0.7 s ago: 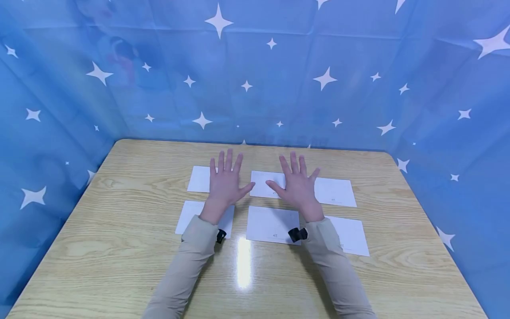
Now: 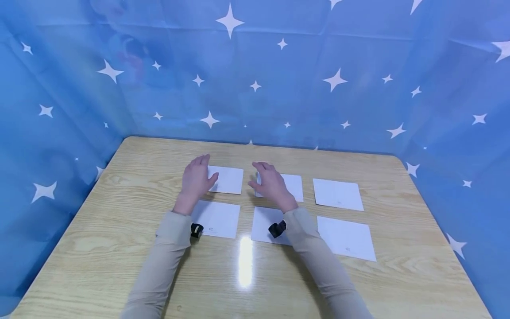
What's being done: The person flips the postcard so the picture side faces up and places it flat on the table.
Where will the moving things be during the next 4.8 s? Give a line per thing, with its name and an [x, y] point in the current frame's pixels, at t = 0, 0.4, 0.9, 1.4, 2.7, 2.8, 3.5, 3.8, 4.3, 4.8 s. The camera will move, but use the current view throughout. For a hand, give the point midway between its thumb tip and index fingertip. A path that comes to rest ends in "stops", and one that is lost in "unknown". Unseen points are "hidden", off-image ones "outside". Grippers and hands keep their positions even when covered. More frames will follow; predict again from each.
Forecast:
red postcard with large characters and white back: [221, 180] [221, 180] [218, 179] [218, 179] [221, 171] [221, 171] [220, 166] [222, 166] [222, 171] [221, 175]
left hand: [219, 164] [207, 167] [208, 170] [208, 171] [204, 164] [204, 163] [203, 164] [203, 166] [205, 168] [207, 172]
right hand: [257, 173] [246, 172] [242, 175] [243, 175] [252, 171] [252, 171] [250, 167] [250, 169] [249, 174] [246, 178]

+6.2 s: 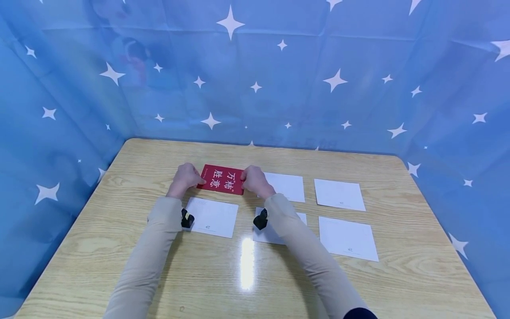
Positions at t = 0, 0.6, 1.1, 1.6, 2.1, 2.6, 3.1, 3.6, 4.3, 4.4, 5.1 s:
red postcard with small text and white back: [281, 187] [281, 187] [281, 187] [281, 187] [281, 187] [287, 187] [287, 186] [287, 185] [287, 178] stops
left hand: [208, 182] [212, 171] [236, 171] [260, 172] [270, 175] [270, 178] [270, 177] [270, 179] [267, 173] stops
right hand: [247, 184] [255, 174] [269, 174] [286, 176] [300, 178] [303, 182] [303, 183] [306, 186] [313, 181] stops

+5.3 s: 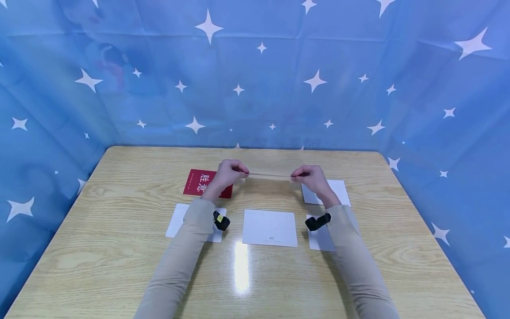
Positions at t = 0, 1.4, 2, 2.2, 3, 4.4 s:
red postcard with small text and white back: [269, 175] [268, 181] [269, 184] stops
left hand: [254, 173] [253, 176] [254, 180] [254, 181] [255, 183] [294, 179]
right hand: [298, 176] [298, 184] [295, 185] [294, 187] [293, 189] [324, 179]

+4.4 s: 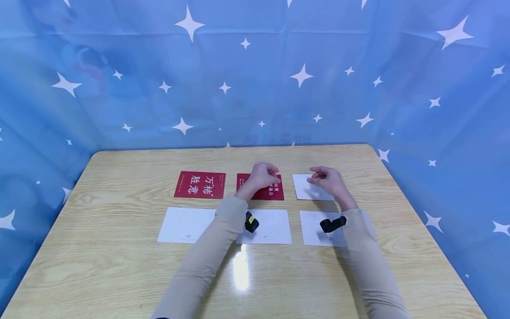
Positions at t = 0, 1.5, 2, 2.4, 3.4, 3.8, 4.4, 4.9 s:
blue postcard with white back: [316, 188] [317, 185] [317, 184] [318, 182] [323, 174] stops
left hand: [286, 176] [300, 183] [301, 183] [301, 177] [308, 173] stops
right hand: [316, 175] [340, 184] [342, 185] [346, 182] [353, 176] [356, 177] stops

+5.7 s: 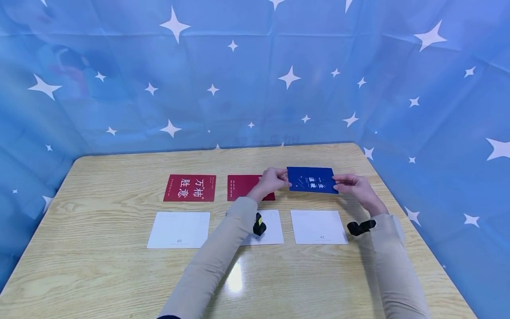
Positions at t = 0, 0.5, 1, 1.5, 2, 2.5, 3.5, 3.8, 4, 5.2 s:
blue postcard with white back: [312, 180] [309, 182] [308, 185] [309, 187] [309, 187] [309, 186] [303, 189] stops
left hand: [296, 177] [295, 182] [296, 187] [295, 190] [295, 190] [296, 186] [276, 174] [264, 174] [249, 175] [191, 206]
right hand: [341, 183] [335, 185] [334, 187] [333, 187] [331, 188] [333, 183] [309, 178] [295, 180] [284, 183] [225, 207]

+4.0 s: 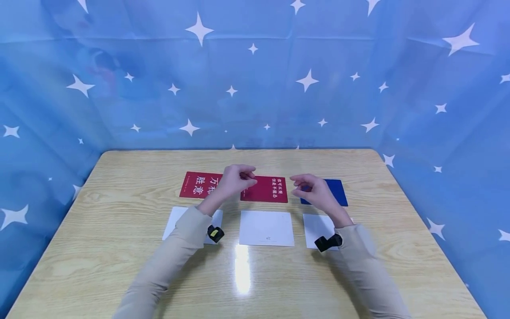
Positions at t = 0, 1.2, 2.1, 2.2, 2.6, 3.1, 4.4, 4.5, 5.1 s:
pale postcard with red lettering and white back: [175, 219] [175, 219] [185, 222] [185, 222] [186, 221] [184, 222] [182, 222] [183, 221] [180, 218]
left hand: [263, 176] [205, 203] [177, 214] [177, 213] [178, 214] [177, 215] [171, 220] stops
right hand: [298, 185] [238, 206] [223, 216] [223, 216] [223, 219] [222, 217] [224, 220] stops

